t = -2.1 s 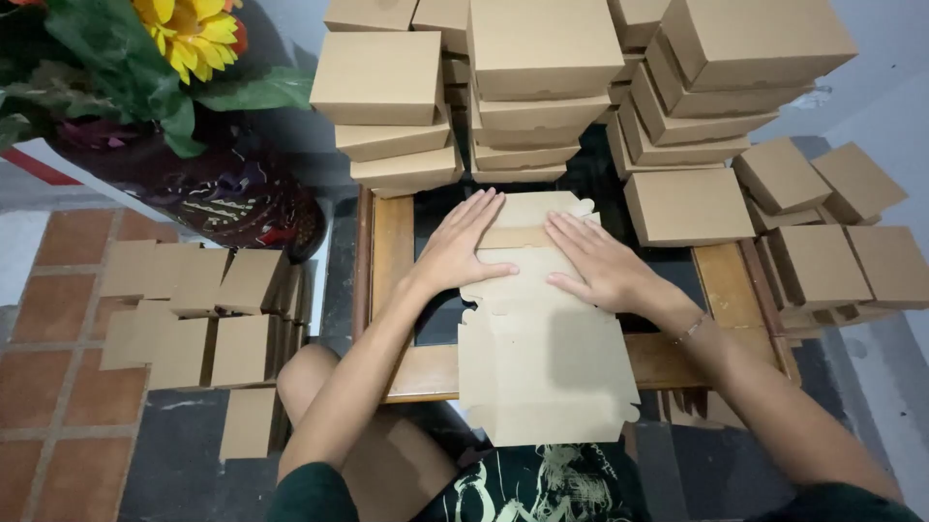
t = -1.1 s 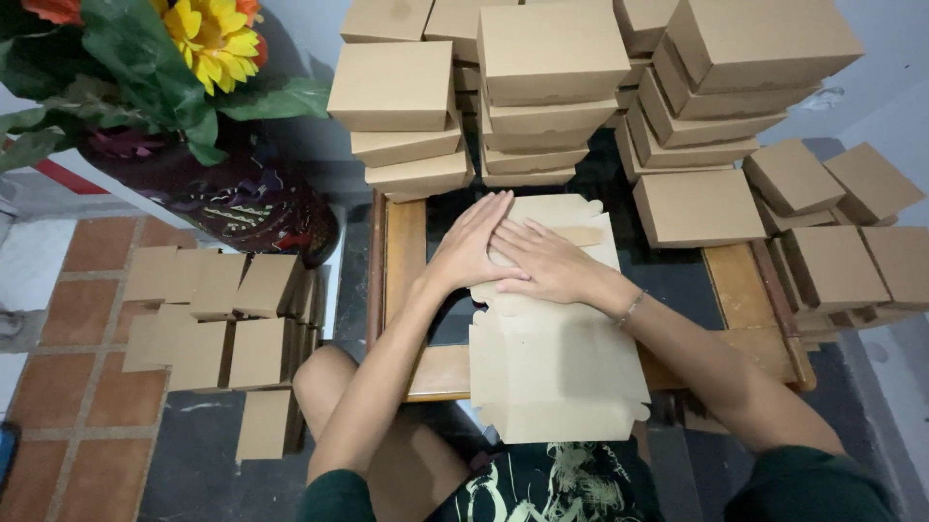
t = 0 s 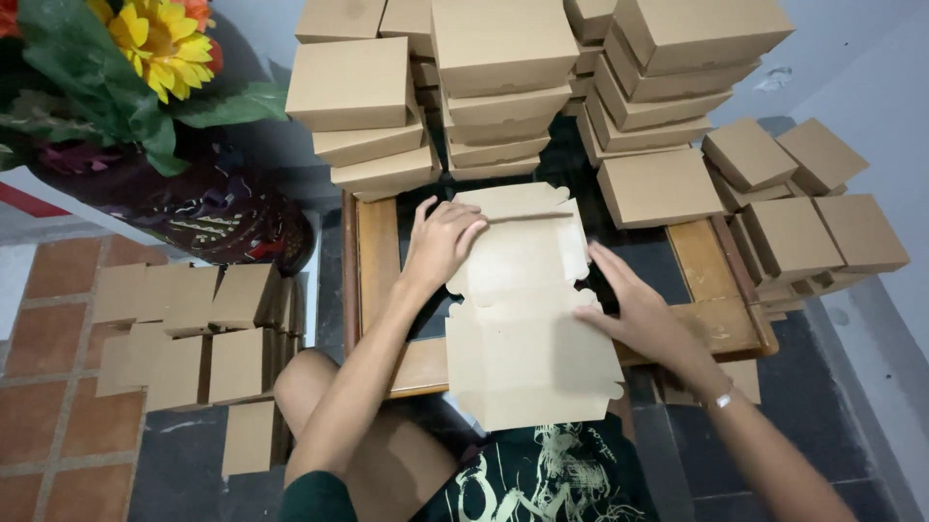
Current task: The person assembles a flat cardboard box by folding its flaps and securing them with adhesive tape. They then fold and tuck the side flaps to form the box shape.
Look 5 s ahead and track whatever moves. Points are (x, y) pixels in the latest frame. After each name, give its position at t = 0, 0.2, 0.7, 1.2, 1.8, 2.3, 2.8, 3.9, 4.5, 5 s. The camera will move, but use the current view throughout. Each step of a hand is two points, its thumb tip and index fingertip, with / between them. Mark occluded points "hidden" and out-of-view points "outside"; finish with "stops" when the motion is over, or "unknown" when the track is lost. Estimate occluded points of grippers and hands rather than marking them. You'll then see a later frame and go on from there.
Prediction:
flat die-cut cardboard box blank: (525, 307) (523, 300) (597, 272) (585, 270) stops
left hand: (488, 224)/(489, 224) (469, 207)/(476, 212) (450, 223)/(456, 207) (482, 306)/(482, 270) (488, 353)/(487, 322) (488, 335)/(483, 327) (483, 313)/(483, 318) (463, 304)/(480, 303) (460, 308)/(479, 306) (485, 271)/(470, 253)
right hand: (572, 317)/(587, 252) (588, 343)/(602, 284) (724, 263)/(713, 259) (544, 274)/(542, 259) (510, 324)/(495, 302) (510, 325)/(505, 323) (502, 322)/(506, 320) (471, 320)/(492, 304) (476, 318)/(515, 300) (517, 352)/(531, 309)

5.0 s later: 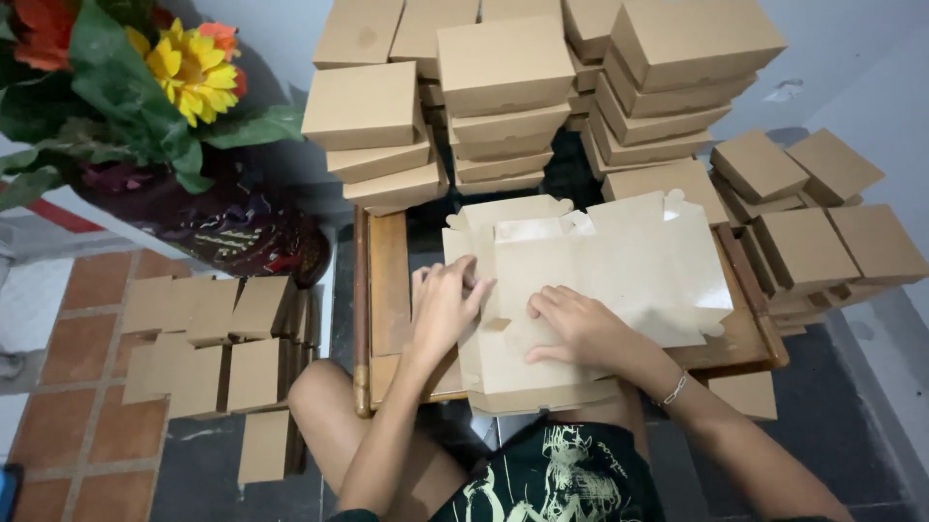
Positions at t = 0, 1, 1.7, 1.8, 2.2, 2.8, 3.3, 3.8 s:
flat die-cut cardboard box blank: (588, 281) (582, 287) (584, 264) (572, 264) (561, 273) (559, 267) stops
left hand: (492, 283)/(478, 265) (492, 286)/(481, 246) (471, 275)/(465, 242) (460, 279)/(442, 240) (501, 351)/(486, 332) (485, 324)/(479, 326) (481, 320)/(477, 323) (490, 323)/(479, 330)
right hand: (523, 362)/(537, 320) (548, 386)/(541, 324) (566, 343)/(549, 325) (548, 348)/(537, 329) (539, 335)/(544, 329) (537, 313)/(545, 320) (530, 318)/(557, 314) (504, 325)/(531, 304)

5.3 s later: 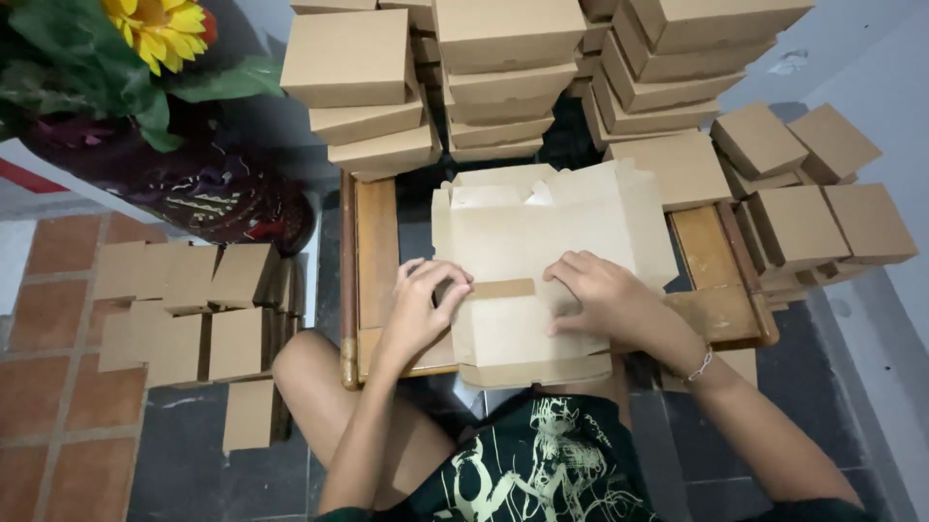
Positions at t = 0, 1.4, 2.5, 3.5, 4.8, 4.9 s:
flat die-cut cardboard box blank: (556, 241) (511, 238) (509, 232) (511, 238) (474, 245) (473, 245)
left hand: (472, 289)/(467, 290) (504, 292)/(508, 279) (503, 301)/(502, 272) (483, 298)/(486, 299) (504, 309)/(502, 299) (505, 298)/(502, 297)
right hand: (541, 342)/(555, 288) (518, 278)/(527, 278) (501, 289)/(508, 277) (558, 339)/(557, 288) (531, 307)/(525, 295) (532, 297)/(532, 297)

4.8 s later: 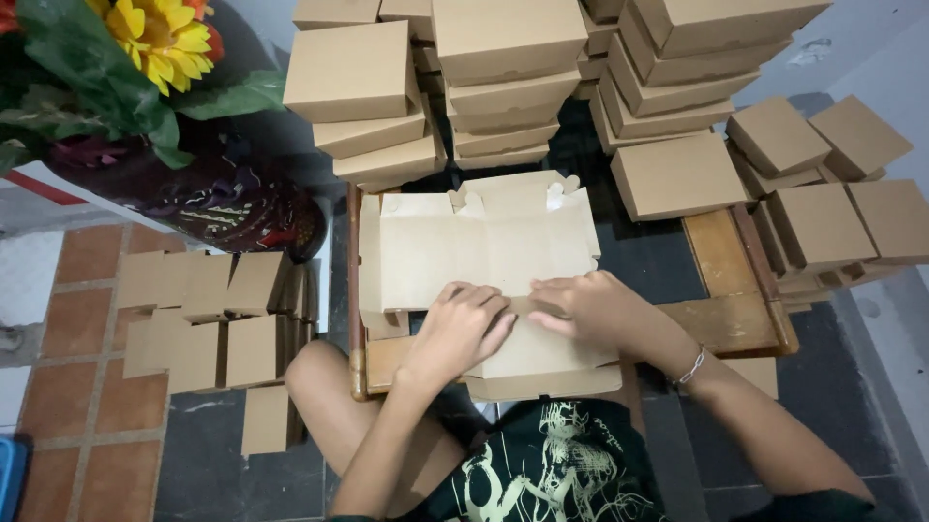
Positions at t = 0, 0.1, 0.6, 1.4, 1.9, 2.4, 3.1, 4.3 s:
flat die-cut cardboard box blank: (479, 255) (479, 255) (480, 253) (478, 252) (477, 253) (477, 253) (482, 259) (462, 266)
left hand: (511, 319)/(508, 308) (512, 309)/(508, 307) (504, 287)/(502, 290) (507, 289)/(503, 287) (502, 316)/(501, 286) (508, 302)/(506, 288) (559, 318)/(561, 282) (543, 321)/(534, 282)
right hand: (538, 317)/(532, 305) (538, 307)/(539, 307) (546, 272)/(546, 282) (541, 290)/(550, 258) (508, 294)/(514, 267) (517, 298)/(535, 263) (574, 305)/(589, 287) (550, 308)/(555, 314)

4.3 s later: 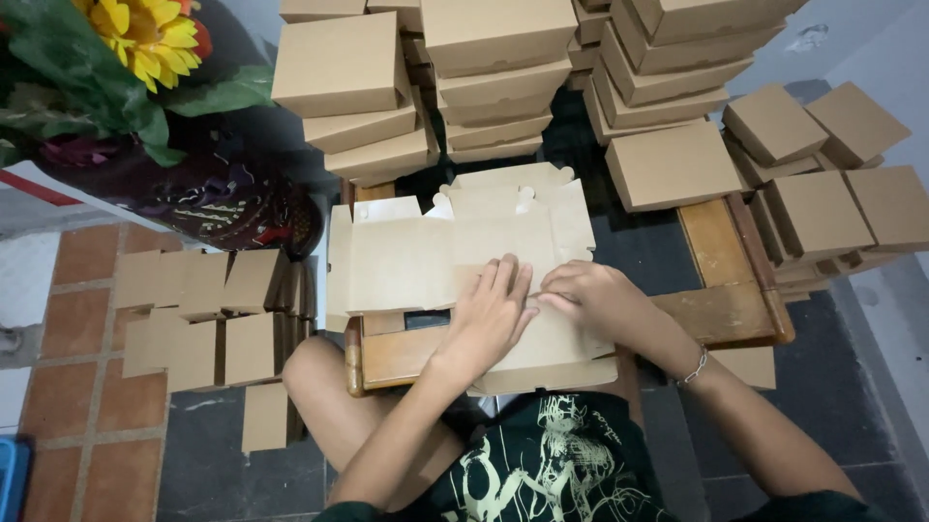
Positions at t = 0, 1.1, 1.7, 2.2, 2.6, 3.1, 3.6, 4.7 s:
flat die-cut cardboard box blank: (454, 258) (451, 256) (450, 257) (450, 259) (449, 257) (451, 259) (454, 257) (540, 283)
left hand: (536, 311)/(527, 273) (536, 340)/(531, 295) (538, 341)/(524, 286) (538, 343)/(525, 290) (538, 341)/(525, 280) (540, 341)/(522, 284) (523, 339)/(521, 282) (591, 393)/(624, 336)
right hand: (544, 298)/(549, 304) (556, 300)/(572, 287) (519, 292)/(543, 269) (560, 305)/(586, 278) (539, 296)/(566, 271) (535, 304)/(568, 270) (564, 305)/(593, 291) (588, 313)/(552, 328)

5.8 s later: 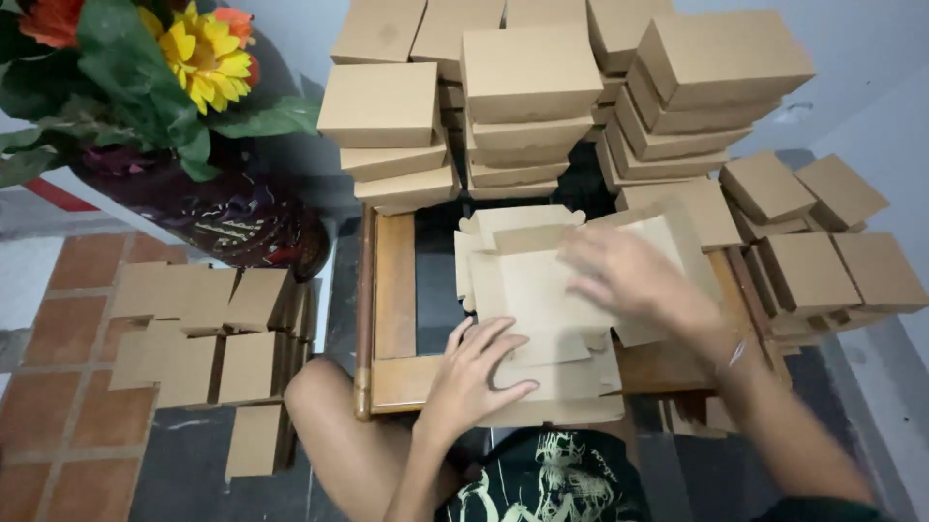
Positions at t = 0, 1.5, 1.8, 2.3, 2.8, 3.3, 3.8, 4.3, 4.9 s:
left hand: (533, 387)/(528, 341) (502, 338)/(508, 333) (500, 332)/(506, 323) (496, 332)/(502, 317) (492, 331)/(498, 313) (487, 330)/(499, 312) (480, 327)/(498, 321) (481, 328)/(498, 323) (499, 333)/(498, 321)
right hand: (567, 284)/(565, 260) (532, 373)/(511, 346) (533, 372)/(509, 343) (532, 372)/(512, 343) (532, 373)/(514, 342) (525, 371)/(511, 342) (508, 374)/(500, 351) (498, 378)/(497, 356) (523, 371)/(510, 343)

